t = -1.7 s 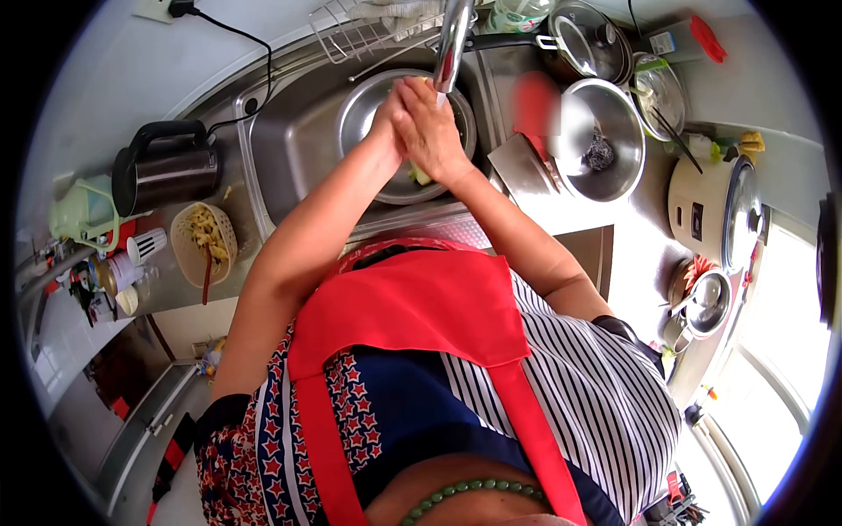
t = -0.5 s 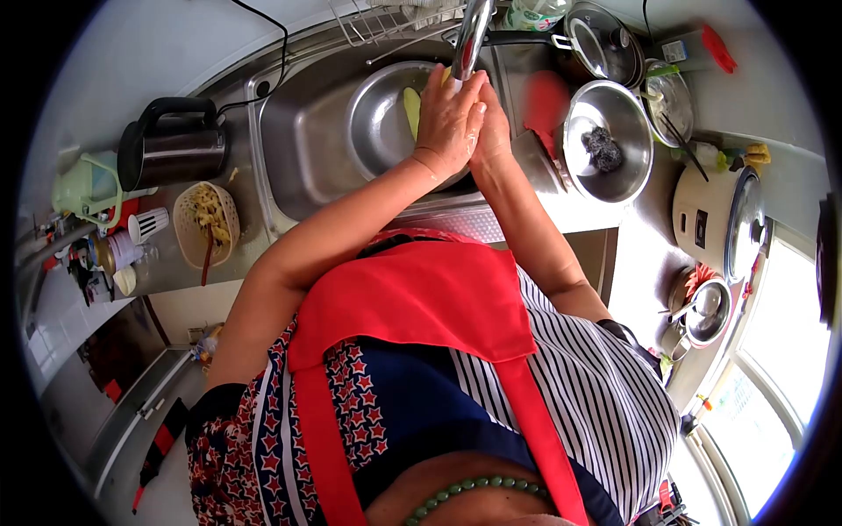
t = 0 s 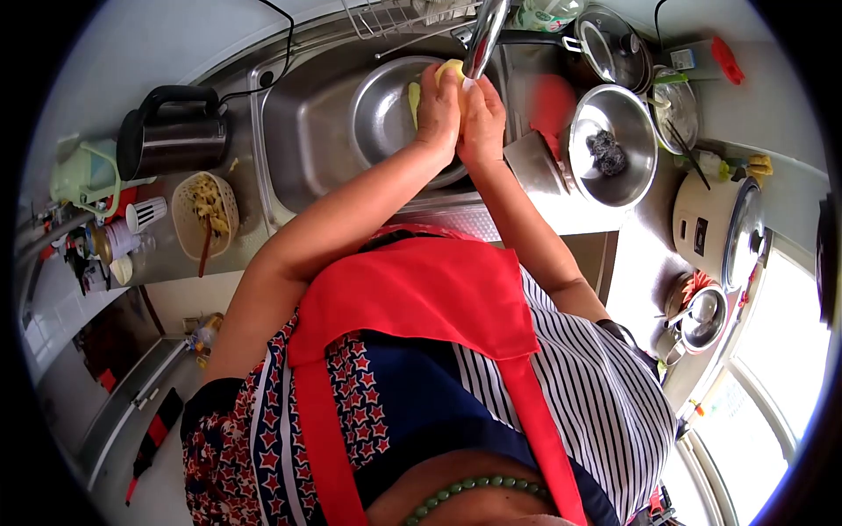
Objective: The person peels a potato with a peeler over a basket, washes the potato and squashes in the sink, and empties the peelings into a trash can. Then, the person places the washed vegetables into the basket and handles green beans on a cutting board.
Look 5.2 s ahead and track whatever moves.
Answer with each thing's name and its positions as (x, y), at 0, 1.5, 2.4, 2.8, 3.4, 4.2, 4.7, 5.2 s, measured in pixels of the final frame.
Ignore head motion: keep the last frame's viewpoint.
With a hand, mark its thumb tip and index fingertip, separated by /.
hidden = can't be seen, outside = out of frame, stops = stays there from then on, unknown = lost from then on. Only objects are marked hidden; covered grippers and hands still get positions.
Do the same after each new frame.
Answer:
peeled yellow potato: (450, 74) (384, 116) stops
long curved peeled squash: (414, 103) (414, 103) (444, 96) (461, 120) (449, 90) (393, 132) (408, 108) (408, 108)
left hand: (449, 71)/(451, 67) (405, 136)/(402, 135) (462, 108)/(456, 109) (466, 83)/(457, 80) (441, 51)/(450, 65) (386, 157)/(371, 127) (432, 123)/(431, 139) (429, 122)/(433, 141)
right hand: (470, 83)/(464, 72) (416, 154)/(416, 126) (438, 137)/(457, 116) (472, 126)/(458, 123) (465, 89)/(448, 95) (420, 132)/(443, 121) (436, 109)/(430, 117) (420, 109)/(425, 112)

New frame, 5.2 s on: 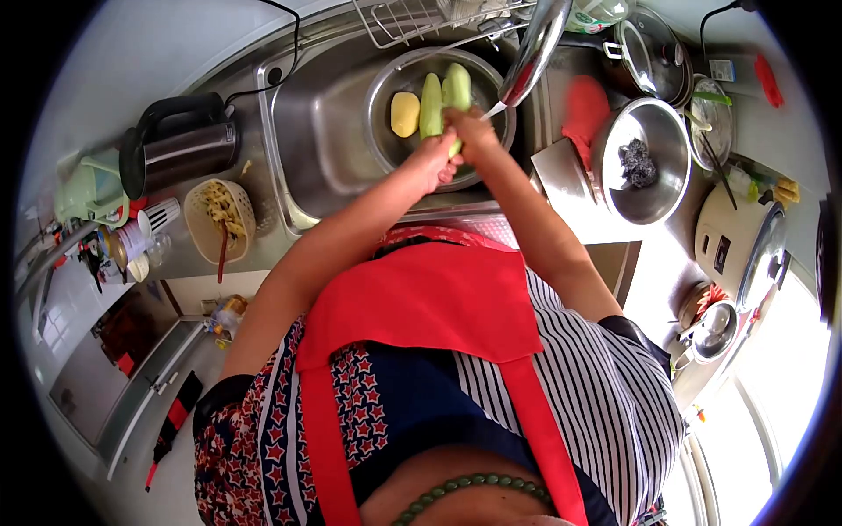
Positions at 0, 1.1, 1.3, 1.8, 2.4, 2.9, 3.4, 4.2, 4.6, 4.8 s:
long curved peeled squash: (430, 108) (416, 130) (421, 123) (423, 106) stops
thick peeled squash: (457, 105) (439, 114) stops
small thin peeled squash: hidden (449, 120) (469, 122) (469, 86) (459, 122) (456, 110) (493, 94) (459, 111) (458, 119) (458, 119)
left hand: (454, 128)/(459, 149) (409, 151)/(410, 164) (421, 148)/(414, 150) (454, 124)/(458, 140) (450, 155)/(459, 177) (426, 102)/(435, 104) (494, 98)/(503, 102) (468, 148)/(473, 150) (485, 145)/(474, 113) (494, 128)/(483, 92)
right hand: (444, 110)/(449, 112) (444, 95)/(457, 88) (464, 88)/(478, 79) (449, 98)/(455, 100) (449, 99)/(450, 101) (513, 73)/(488, 86) (483, 135)/(488, 116) (465, 145)/(463, 127) (505, 86)/(513, 63) (491, 58)/(502, 60)

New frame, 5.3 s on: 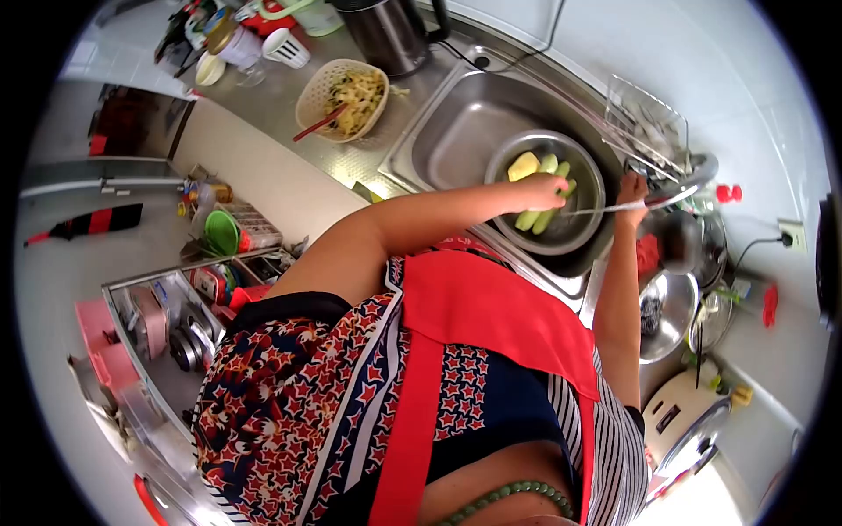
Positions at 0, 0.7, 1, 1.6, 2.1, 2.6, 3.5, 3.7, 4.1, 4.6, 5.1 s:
cream perforated plastic basket: (342, 101) (342, 101) (333, 99) (357, 101) (309, 118) (188, 112) (185, 39) (184, 35) (163, 54) (132, 101) (130, 108)
red vegetable peeler: (320, 124) (327, 117) (309, 104) (348, 136) (312, 135) (190, 100) outside outside hidden hidden hidden
left hand: (562, 204)/(565, 189) (306, 130)/(306, 124) (286, 123)/(291, 118) (297, 113)/(295, 108) (271, 138)/(279, 129) (171, 142)/(175, 133) (158, 65)/(166, 60) (155, 61)/(163, 56) (135, 79)/(144, 71) (118, 118)/(121, 117) (125, 115)/(127, 115)
right hand: (629, 172)/(627, 175) (509, 175)/(511, 169) (333, 120)/(335, 119) (332, 145)/(338, 147) (303, 143)/(307, 141) (182, 107)/(183, 105) outside outside (161, 34)/(167, 30) (119, 103)/(119, 102) (124, 112)/(124, 112)

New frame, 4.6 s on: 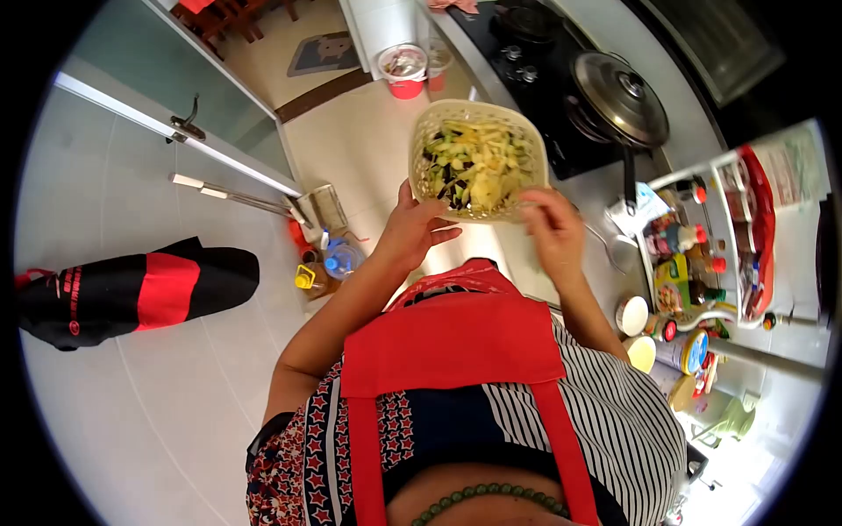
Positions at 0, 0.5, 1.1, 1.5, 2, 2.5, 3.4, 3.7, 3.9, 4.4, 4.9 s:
cream perforated plastic basket: (478, 160) (363, 60) (349, 8) (363, 8) (382, 34) (383, 38) (396, 31) (394, 32) (392, 30) (368, 22) (384, 22)
left hand: (444, 203)/(432, 182) (356, 86)/(358, 88) (316, 24)/(321, 33) (344, 9)/(347, 16) (370, 33)/(368, 42) (373, 36)/(371, 45) (358, 30)/(373, 36) (365, 20)/(380, 22) (362, 18)/(380, 23) (356, 16)/(365, 25) (370, 8)/(379, 17)
right hand: (526, 210)/(524, 199) (369, 87)/(365, 81) (353, 22)/(357, 18) (359, 9)/(363, 9) (381, 33)/(387, 37) (383, 36)/(389, 38) (414, 36)/(407, 34) (415, 35)/(408, 35) (413, 34)/(405, 33) (366, 23)/(370, 25) (375, 39)/(377, 34)

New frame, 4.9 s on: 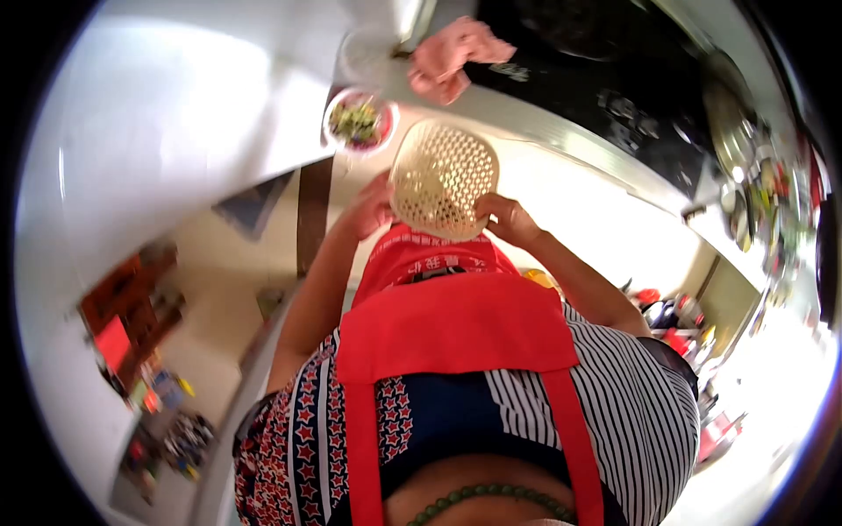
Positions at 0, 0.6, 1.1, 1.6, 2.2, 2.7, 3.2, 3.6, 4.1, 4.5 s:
cream perforated plastic basket: (443, 180) (634, 322) (713, 350) (732, 342) (745, 319) (753, 315) (757, 305) (770, 287) (773, 256) (768, 244)
left hand: (391, 184)/(400, 170) (614, 311)/(616, 291) (716, 346)/(711, 332) (737, 329)/(731, 321) (754, 309)/(748, 302) (756, 309)/(753, 305) (757, 301)/(755, 296) (768, 284)/(768, 279) (770, 260)/(769, 252) (768, 254)/(767, 246)
right hand: (483, 221)/(482, 216) (621, 363)/(632, 352) (699, 379)/(701, 369) (720, 369)/(720, 361) (735, 339)/(733, 335) (747, 330)/(746, 327) (752, 320)/(751, 318) (768, 301)/(767, 299) (774, 266)/(772, 262) (763, 245)/(762, 243)

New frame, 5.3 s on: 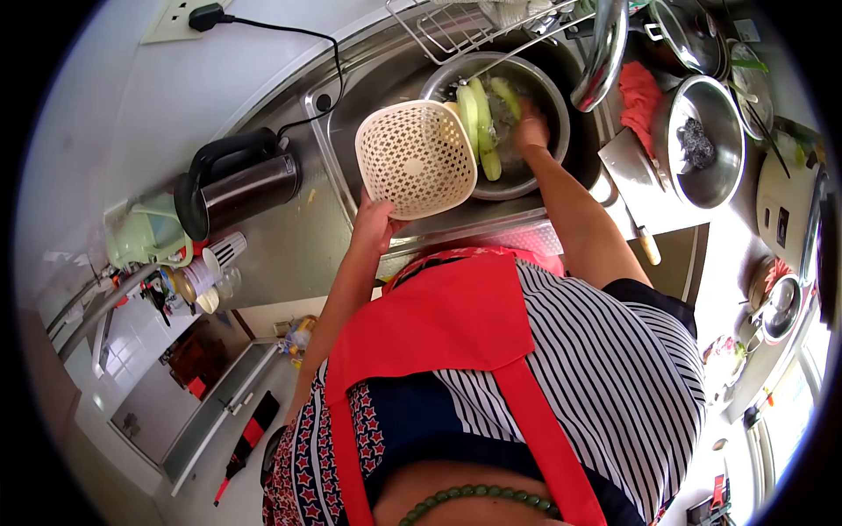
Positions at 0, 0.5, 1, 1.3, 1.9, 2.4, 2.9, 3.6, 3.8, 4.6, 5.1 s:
long curved peeled squash: (468, 116) (468, 116) (467, 117) (466, 118) (451, 115) (406, 200) (417, 219) (419, 216) (420, 217) (414, 246) (390, 233)
thick peeled squash: (484, 129) (484, 129) (484, 129) (477, 100) (458, 108) (420, 187) (424, 205) (423, 199) (424, 198) (410, 225) (378, 223)
small thin peeled squash: (509, 100) (500, 128) (531, 138) (594, 164) (596, 185) (527, 104) (501, 107) (475, 111) (480, 105) (476, 167) (461, 149)
cream perforated plastic basket: (416, 159) (422, 158) (461, 139) (521, 139) (530, 150) (490, 113) (502, 122) (492, 118) (491, 117) (482, 123) (467, 154)
left hand: (392, 208)/(381, 177) (399, 203)/(386, 172) (434, 183)/(419, 150) (462, 135)/(471, 116) (487, 146)/(497, 134) (408, 210)/(422, 178) (410, 224)/(417, 193) (409, 217)/(411, 186) (410, 216)/(410, 185) (395, 265)/(387, 227) (380, 267)/(372, 226)
right hand: (516, 125)/(517, 99) (497, 131)/(497, 115) (507, 151)/(523, 136) (567, 173)/(583, 162) (571, 187)/(588, 181) (525, 121)/(540, 103) (490, 127)/(507, 105) (480, 126)/(479, 96) (484, 127)/(480, 99) (480, 172)/(474, 164) (469, 173)/(467, 146)

